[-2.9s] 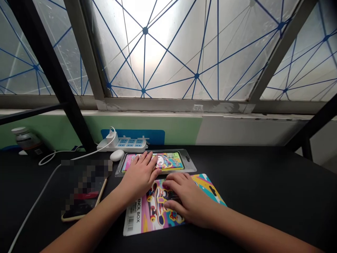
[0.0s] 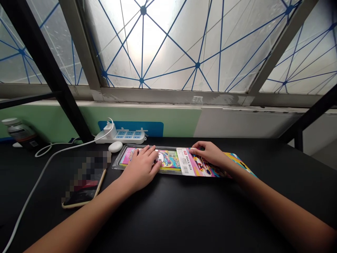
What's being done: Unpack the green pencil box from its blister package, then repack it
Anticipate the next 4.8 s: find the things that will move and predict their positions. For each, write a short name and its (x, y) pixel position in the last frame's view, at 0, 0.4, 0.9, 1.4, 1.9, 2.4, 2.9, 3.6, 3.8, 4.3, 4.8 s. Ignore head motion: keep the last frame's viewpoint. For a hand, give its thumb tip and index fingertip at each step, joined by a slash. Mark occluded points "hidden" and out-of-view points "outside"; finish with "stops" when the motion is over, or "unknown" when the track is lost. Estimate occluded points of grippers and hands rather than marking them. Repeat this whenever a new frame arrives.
green cartoon pencil box: (152, 159) (161, 162) (159, 164) hidden hidden hidden hidden (159, 157) stops
clear plastic blister shell: (155, 160) (164, 163) (160, 165) hidden hidden hidden hidden (160, 157) stops
colorful printed backing card: (215, 163) (213, 164) (212, 163) (174, 162) (176, 163) (177, 163) (171, 158) (167, 173) (169, 173) (167, 172) (167, 142)
left hand: (160, 161)/(159, 158) (163, 154)/(165, 157) (136, 138)/(147, 140) (127, 134)/(141, 136) (138, 138)/(142, 136) (147, 144)/(145, 135) (156, 155)/(154, 143) (164, 170)/(160, 154) (163, 170)/(159, 152) (159, 169)/(159, 151) (163, 168)/(160, 141)
right hand: (189, 150)/(192, 152) (188, 152)/(193, 154) (193, 157)/(193, 150) (143, 157)/(148, 148) (186, 152)/(187, 151) (186, 153)/(186, 151) (185, 153)/(190, 146) (182, 171)/(174, 163) (180, 172)/(173, 162) (180, 167)/(178, 147) (181, 168)/(181, 145)

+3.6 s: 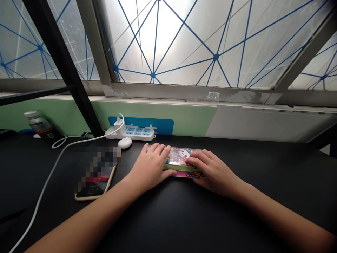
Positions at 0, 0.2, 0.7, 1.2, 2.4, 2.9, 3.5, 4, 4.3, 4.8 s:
green cartoon pencil box: (176, 160) (177, 160) (175, 159) (177, 157) (181, 166) hidden hidden hidden hidden hidden
clear plastic blister shell: (178, 160) (178, 160) (177, 159) (179, 157) (182, 166) hidden hidden hidden hidden hidden
colorful printed backing card: (179, 174) (180, 175) (178, 174) (179, 142) (181, 156) (177, 158) (179, 158) (180, 160) (179, 159) (195, 161)
left hand: (176, 171)/(172, 154) (174, 171)/(170, 152) (169, 170)/(170, 151) (175, 169)/(172, 140) (171, 169)/(173, 161) (174, 171)/(172, 158) (175, 170)/(168, 150) (177, 172)/(168, 151) (176, 172)/(167, 150) (177, 172)/(166, 149)
right hand: (194, 173)/(186, 165) (192, 175)/(185, 163) (193, 169)/(191, 148) (193, 171)/(196, 145) (193, 168)/(190, 162) (189, 174)/(182, 160) (197, 182)/(184, 158) (191, 185)/(187, 163) (190, 184)/(181, 159) (201, 168)/(196, 165)

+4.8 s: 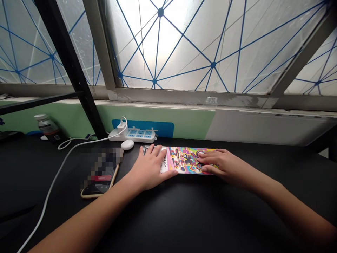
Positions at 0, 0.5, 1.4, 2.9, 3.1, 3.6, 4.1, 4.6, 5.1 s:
clear plastic blister shell: hidden hidden (179, 161) (173, 153) stops
colorful printed backing card: (194, 161) (202, 161) (226, 164) (178, 179) stops
left hand: (177, 171)/(167, 150) (178, 172)/(168, 150) (172, 171)/(174, 155) (163, 155)/(166, 148) (165, 155)/(167, 148) (169, 158)/(168, 148) (170, 178)/(168, 148) (169, 176)/(168, 149) (170, 172)/(167, 147)
right hand: (200, 168)/(195, 165) (190, 181)/(183, 159) (197, 178)/(187, 161) (145, 198)/(137, 185) (147, 196)/(139, 185) (149, 189)/(149, 191) (183, 148)/(183, 146) (182, 158)/(183, 147) (181, 156)/(184, 146)

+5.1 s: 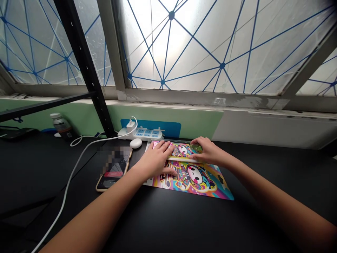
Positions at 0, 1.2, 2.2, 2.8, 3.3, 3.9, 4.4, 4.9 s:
green cartoon pencil box: (180, 152) (190, 183) (197, 185) (193, 177) stops
left hand: (179, 172)/(175, 147) (160, 188)/(168, 179) (170, 194)/(155, 149) (166, 177)/(157, 156) (169, 185)/(163, 159) (171, 198)/(165, 160) (168, 195)/(161, 156) (172, 195)/(165, 156)
right hand: (189, 156)/(191, 147) (219, 199)/(210, 190) (228, 164)/(223, 168) (221, 194)/(220, 178) (222, 173)/(218, 165) (216, 170)/(211, 166) (187, 171)/(184, 166) (189, 163)/(186, 163)

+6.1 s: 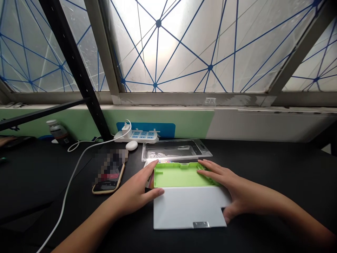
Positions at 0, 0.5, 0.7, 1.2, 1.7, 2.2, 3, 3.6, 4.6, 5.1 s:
green cartoon pencil box: (187, 181) (188, 177) (187, 176) (183, 173) (170, 147) (166, 148) (166, 148) (166, 148) (169, 161) (168, 161)
clear plastic blister shell: (175, 150) (175, 150) (175, 150) (175, 150) (175, 150) (175, 150) (175, 150) (175, 150) (171, 162) (171, 161)
colorful printed backing card: (150, 169) (150, 169) (150, 169) (150, 169) (150, 169) (182, 183) (186, 184) (198, 195) (236, 168) (236, 167)
left hand: (161, 189)/(158, 160) (154, 180)/(158, 160) (158, 182)/(155, 157) (165, 185)/(163, 159) (166, 150)/(160, 141) (167, 155)/(163, 140) (162, 152)/(157, 143) (162, 154)/(161, 146) (168, 159)/(169, 154) (169, 159)/(169, 154)
right hand: (227, 220)/(200, 170) (217, 185)/(204, 165) (209, 179)/(202, 164) (204, 188)/(197, 156) (182, 156)/(180, 140) (173, 169)/(169, 162) (183, 203)/(172, 181) (182, 174)/(190, 173) (205, 155)/(209, 158) (206, 153)/(211, 156)

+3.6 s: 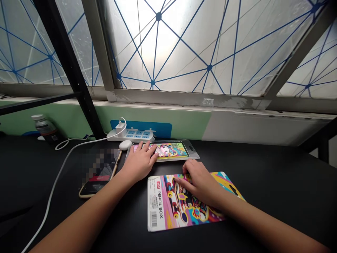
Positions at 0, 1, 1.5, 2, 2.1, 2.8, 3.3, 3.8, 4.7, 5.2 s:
green cartoon pencil box: (160, 150) (163, 164) (163, 163) (169, 165) (171, 164) (171, 165) hidden hidden hidden (175, 153)
clear plastic blister shell: (163, 151) (163, 165) (163, 165) (169, 170) (172, 169) (180, 168) hidden hidden hidden (172, 157)
colorful printed backing card: (194, 200) (232, 171) (233, 171) (222, 175) (224, 175) (221, 172) (186, 169) (186, 169) (183, 160) (174, 165)
left hand: (157, 154)/(157, 146) (163, 161)/(164, 155) (164, 161)/(164, 155) (174, 166)/(175, 159) (176, 165)/(177, 159) (149, 142)/(155, 139) (145, 141)/(150, 137) (153, 155)/(148, 137) (150, 139)/(151, 143) (146, 135)/(151, 146)
right hand: (177, 177)/(186, 176) (202, 156)/(205, 160) (202, 155)/(207, 157) (192, 156)/(196, 160) (194, 156)/(198, 160) (195, 161)/(196, 152) (156, 160)/(158, 147) (194, 157)/(195, 157) (197, 155)/(202, 151) (194, 165)/(195, 164)

